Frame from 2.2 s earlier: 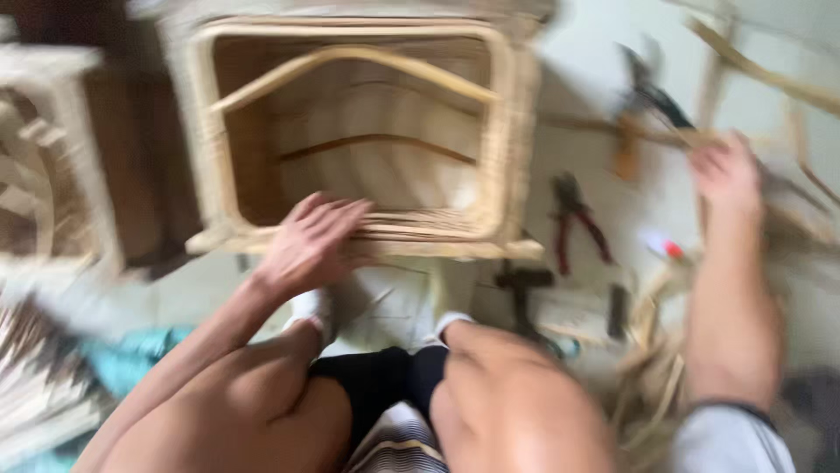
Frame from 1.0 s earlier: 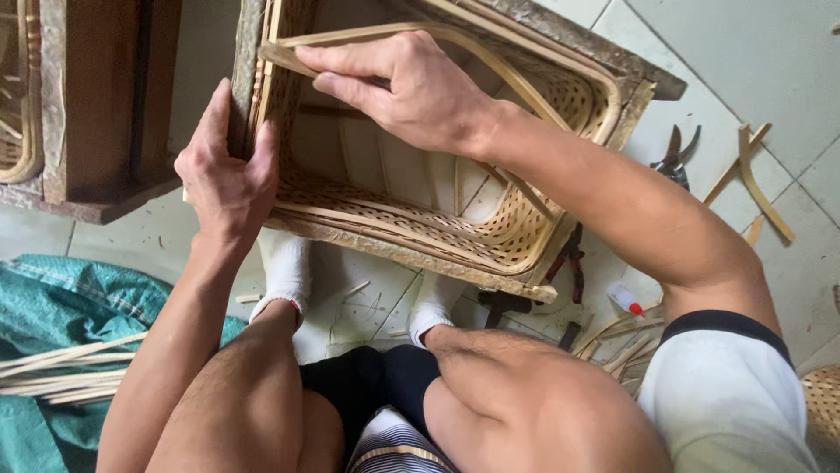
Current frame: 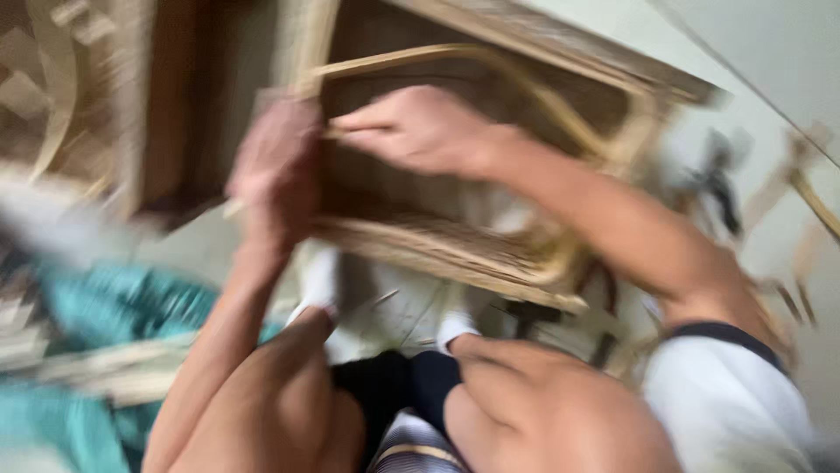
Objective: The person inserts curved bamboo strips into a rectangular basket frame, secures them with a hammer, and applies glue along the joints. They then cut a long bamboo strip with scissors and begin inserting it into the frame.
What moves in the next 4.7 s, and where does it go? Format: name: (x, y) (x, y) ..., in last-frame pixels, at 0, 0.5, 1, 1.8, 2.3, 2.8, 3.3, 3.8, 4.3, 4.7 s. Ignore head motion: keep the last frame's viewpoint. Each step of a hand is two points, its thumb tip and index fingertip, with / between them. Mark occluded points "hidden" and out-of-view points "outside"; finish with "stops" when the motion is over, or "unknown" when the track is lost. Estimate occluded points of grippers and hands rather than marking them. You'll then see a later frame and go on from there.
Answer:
woven basket in wooden frame: (466, 145) (394, 126) (442, 135) (478, 150) (497, 137) (499, 125) (502, 126) (475, 145) (442, 160) (437, 158)
curved bamboo strip: (440, 158) (464, 165) stops
curved bamboo strip: (811, 197) (818, 205) (793, 199) (409, 166) (433, 173) (436, 164) (439, 132) (465, 178) stops
left hand: (302, 147)/(312, 115) (255, 155)/(206, 97) (290, 170)/(255, 130) (313, 176)/(277, 133) (322, 166)/(306, 137) (328, 162)/(333, 134) (331, 161)/(277, 110) (318, 189)/(292, 154) (425, 277)/(441, 236) (421, 277)/(430, 251)
right hand: (352, 144)/(339, 129) (802, 133)/outside outside (339, 154)/(313, 123) (348, 170)/(326, 147) (358, 169)/(344, 149) (381, 145)/(396, 98) (579, 266)/(616, 240) (527, 293)/(555, 268) (461, 290)/(477, 258)

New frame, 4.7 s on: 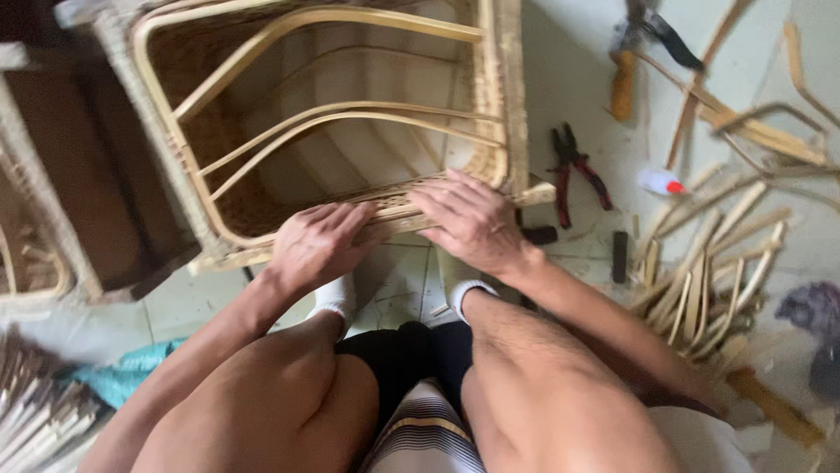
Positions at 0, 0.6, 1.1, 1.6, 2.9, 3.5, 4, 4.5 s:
woven basket in wooden frame: (328, 116) (314, 120) (317, 111) (325, 115) hidden (312, 112) (313, 123) (322, 98)
curved bamboo strip: hidden hidden (746, 110) (544, 127) (476, 79) (483, 101) (487, 64) (487, 64)
curved bamboo strip: (774, 139) (774, 139) (774, 139) (774, 139) (774, 139) (774, 139) (792, 123) (827, 38)
left hand: (375, 237)/(369, 209) (348, 241)/(342, 206) (367, 242)/(363, 196) (397, 235)/(394, 204) unknown
right hand: (421, 233)/(415, 194) (676, 222)/(681, 208) (693, 70)/(697, 67) outside/(557, 7) (452, 1)/outside (427, 2)/outside (762, 84)/(760, 51) outside

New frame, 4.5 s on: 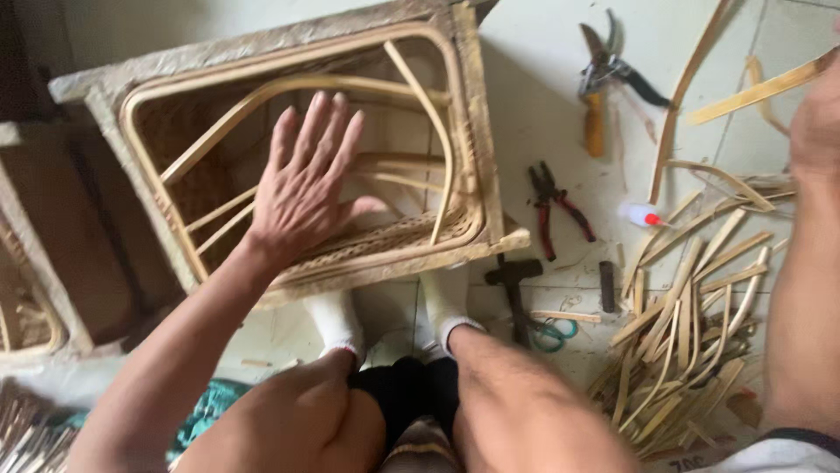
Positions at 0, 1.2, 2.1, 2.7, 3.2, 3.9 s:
woven basket in wooden frame: (304, 158) (325, 158) (296, 167) (302, 164) (311, 162) (343, 155)
curved bamboo strip: (774, 85) (417, 174) (403, 177) (417, 149) stops
curved bamboo strip: (764, 105) (764, 105) (764, 105) (764, 105) (769, 111) (384, 167)
left hand: (386, 211)/(355, 116) (363, 281)/(361, 249) (317, 81)/(347, 45) (304, 75)/(267, 35) (291, 202)/(278, 157) (354, 289)/(345, 263)
right hand: (794, 50)/(786, 37) (376, 77)/(371, 42) (346, 96)/(343, 62) (658, 122)/(661, 95) (772, 115)/(770, 111) (337, 81)/(337, 40)

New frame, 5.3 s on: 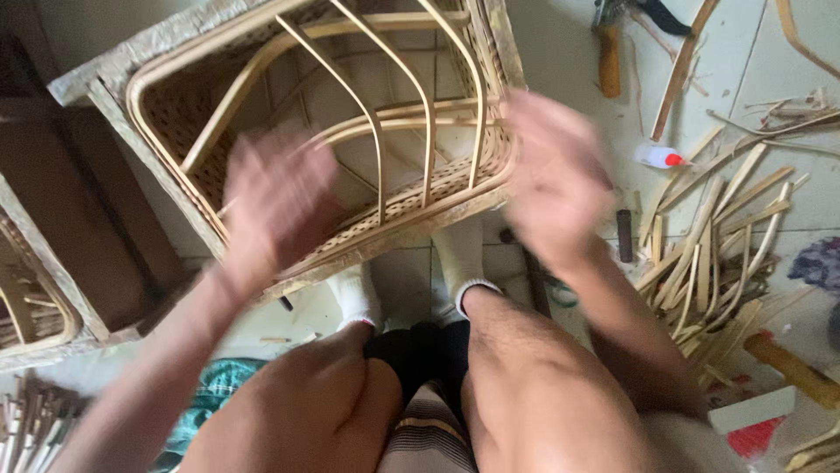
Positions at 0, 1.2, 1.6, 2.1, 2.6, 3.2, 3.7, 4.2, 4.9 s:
woven basket in wooden frame: (322, 131) (331, 121) (328, 121) (327, 121) (342, 116) (298, 118) (285, 120) (320, 112) (354, 96)
hammer: hidden (513, 253) (544, 212) (586, 203) (523, 268) (534, 264) (538, 252) stops
left hand: (318, 184)/(329, 144) (344, 273)/(360, 229) (355, 262)/(347, 219) (356, 257)/(343, 224) (309, 273)/(294, 243) (273, 289)/(277, 267) (284, 300)/(247, 271) (308, 264)/(295, 233) (353, 256)/(335, 224)
right hand: (495, 158)/(507, 118) (523, 261)/(517, 229) (542, 230)/(544, 210) (577, 219)/(589, 218) (516, 391)/(502, 349) (531, 262)/(537, 255) (747, 76)/(789, 42) (633, 71)/(660, 20) (357, 12)/outside

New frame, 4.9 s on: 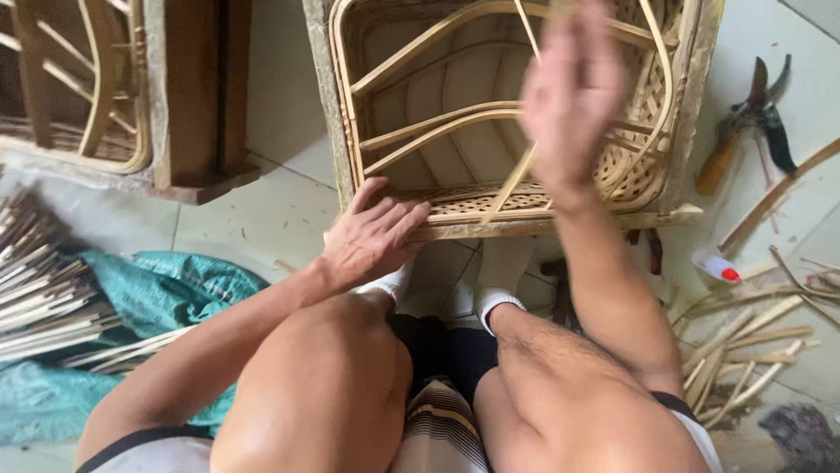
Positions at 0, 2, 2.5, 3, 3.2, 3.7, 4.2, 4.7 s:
woven basket in wooden frame: (505, 99) (511, 128) (450, 99) (479, 115) (497, 112) (517, 107) (514, 110) (493, 121)
curved bamboo strip: (538, 145) (481, 165) (502, 85) stops
curved bamboo strip: hidden hidden outside (664, 216) (548, 160) (466, 148) (454, 150) (431, 160)
left hand: (420, 239)/(424, 203) (451, 46)/(487, 8) (363, 257)/(377, 221) (391, 245)/(397, 215) (402, 243)/(404, 213) (410, 248)/(410, 216) (387, 8)/outside (363, 14)/outside
right hand: (576, 32)/outside (478, 92)/(507, 38) (785, 267)/(807, 257) unknown

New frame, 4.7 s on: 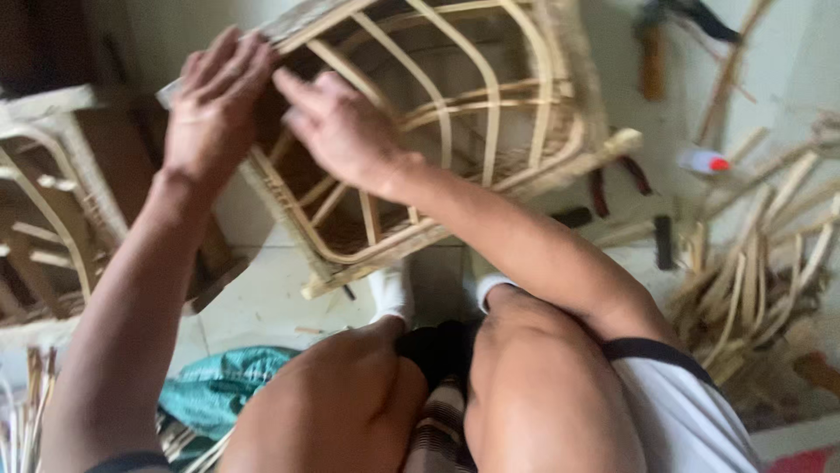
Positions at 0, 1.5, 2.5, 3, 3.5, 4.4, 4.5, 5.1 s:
woven basket in wooden frame: (400, 118) (386, 113) (359, 10) (339, 20) (403, 27) (416, 42) (414, 41) (418, 62)
hammer: (572, 218) (626, 208) outside outside (613, 158) outside outside (630, 138)
curved bamboo strip: (361, 177) outside stops
left hand: (242, 84)/(266, 47) (378, 274)/(380, 237) (223, 133)/(179, 92) (342, 148)/(276, 116) (325, 105)/(280, 56) (325, 111)/(306, 73) stops
right hand: (292, 121)/(282, 81) (624, 239)/(622, 227) outside outside (582, 170)/(584, 159) outside outside (602, 135)/(605, 102)

